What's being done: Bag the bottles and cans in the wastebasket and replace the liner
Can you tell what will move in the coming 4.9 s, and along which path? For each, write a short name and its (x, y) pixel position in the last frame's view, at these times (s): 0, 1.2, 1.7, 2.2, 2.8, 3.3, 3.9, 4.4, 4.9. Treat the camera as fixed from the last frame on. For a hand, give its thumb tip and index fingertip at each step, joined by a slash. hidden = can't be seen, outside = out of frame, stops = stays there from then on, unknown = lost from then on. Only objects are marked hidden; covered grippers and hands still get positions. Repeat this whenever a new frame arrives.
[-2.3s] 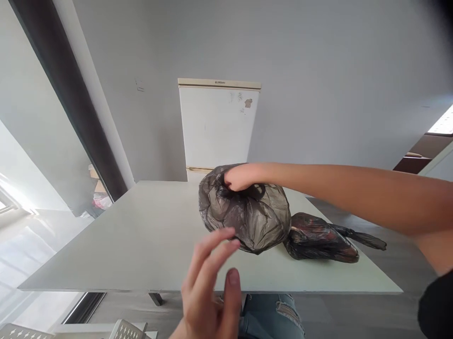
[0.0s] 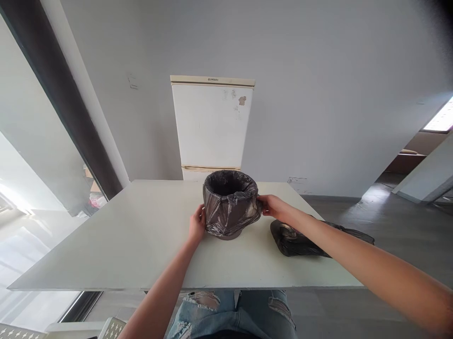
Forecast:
mauve plastic wastebasket: (229, 207) (227, 206) (227, 206) (229, 203) (271, 185) (280, 184) stops
black bin liner: (231, 202) (231, 205) (230, 204) (229, 197) (271, 179) (282, 177) stops
dark plastic bag with handles: (301, 240) (301, 240) (301, 240) (301, 240) (301, 240) (301, 240) (305, 235) (237, 217) (218, 208)
left hand: (206, 212)/(208, 208) (219, 223)/(205, 200) (219, 221)/(206, 200) (206, 215)/(202, 199) (212, 215)/(212, 214) (213, 216)/(214, 217) (215, 217)/(217, 219) (212, 216)/(214, 217) (206, 216)/(213, 213)

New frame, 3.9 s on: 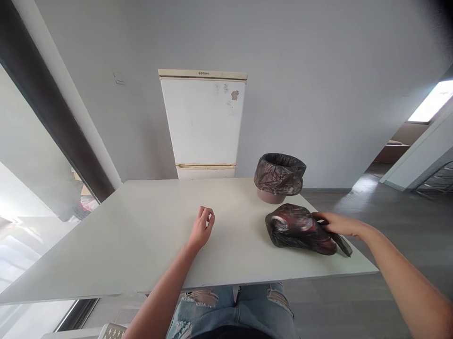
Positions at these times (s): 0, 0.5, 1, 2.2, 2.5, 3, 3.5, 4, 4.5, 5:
dark plastic bag with handles: (301, 229) (233, 215) (213, 207) (220, 204) (220, 205) (218, 206) (214, 207) (214, 214) stops
left hand: (211, 216)/(213, 218) (209, 215)/(210, 216) (202, 215)/(209, 211) (209, 216)/(213, 216) (198, 213)/(202, 212) (214, 217)/(216, 215) (183, 210)/(187, 209) (176, 211)/(180, 210) (182, 210)/(181, 210) (212, 219)/(214, 219)
right hand: (320, 227)/(306, 221) (249, 213)/(250, 215) (233, 214)/(231, 209) (247, 203)/(244, 205) (251, 204)/(246, 203) (230, 223)/(228, 219) (238, 217)/(236, 221) (239, 221)/(234, 226) (256, 259)/(268, 252) (232, 223)/(230, 225)

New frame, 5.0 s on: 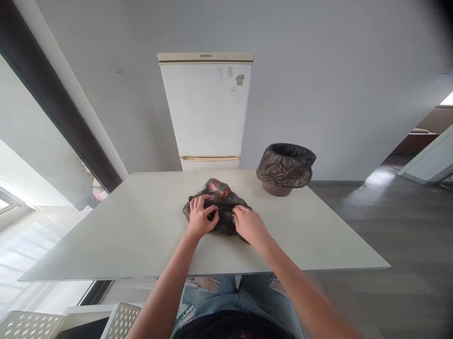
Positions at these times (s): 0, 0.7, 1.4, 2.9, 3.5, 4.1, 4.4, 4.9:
clear bottle with teal cap: (226, 214) (222, 210) (236, 215) (138, 204) stops
clear bottle with teal cap: hidden hidden hidden (238, 208) (240, 209) (243, 246) (178, 229) (119, 230)
left hand: (215, 211)/(217, 211) (206, 213)/(214, 193) (210, 213)/(218, 196) (154, 206)/(137, 204) (155, 215)/(121, 213) (235, 271)/(217, 221) (193, 233)/(174, 221) (140, 231)/(116, 231)
right hand: (235, 215)/(233, 216) (230, 221)/(232, 214) (251, 215)/(251, 213) (245, 212)/(245, 212) (248, 214)/(249, 212) (266, 251)/(271, 238) (239, 264)/(241, 245) (249, 244)/(248, 248)

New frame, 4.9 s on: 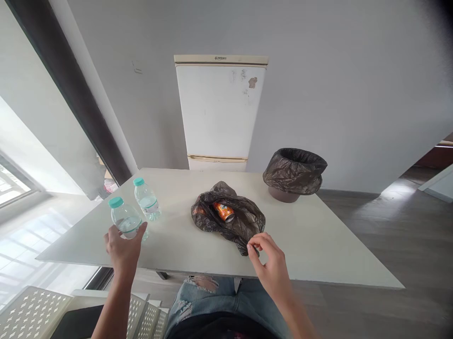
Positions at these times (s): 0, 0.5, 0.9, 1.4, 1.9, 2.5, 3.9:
dark plastic bag with handles: (228, 215) (228, 215) (228, 215) (228, 215) (228, 215) (228, 215) (245, 231)
clear bottle with teal cap: (127, 220) (141, 205) (139, 207) stops
orange soda can: (224, 212) (224, 212) (224, 212) (224, 209) (230, 210) (215, 231) (176, 198)
left hand: (146, 224)/(124, 222) (158, 210)/(139, 210) (157, 212)/(137, 212) (154, 217)/(147, 216) (204, 229)/(204, 222) (214, 243)/(209, 222) (208, 214)/(199, 208)
right hand: (251, 246)/(250, 251) (244, 247)/(244, 254) (244, 235)/(243, 240) (223, 218)/(230, 211) (232, 219)/(238, 206) (214, 239)/(217, 217) (250, 267)/(244, 268)

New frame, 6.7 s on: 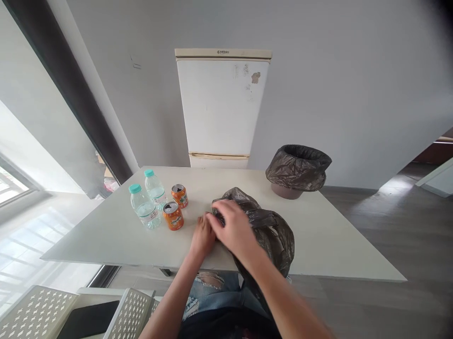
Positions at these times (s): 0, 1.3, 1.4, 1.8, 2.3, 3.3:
dark plastic bag with handles: (263, 237) (232, 254) (235, 258) (234, 264) (240, 253) (260, 243)
right hand: (211, 214)/(209, 207) (262, 208)/(256, 204) (274, 211)/(268, 202) (268, 222)/(263, 219) (283, 198)/(283, 198) (266, 206)/(264, 206)

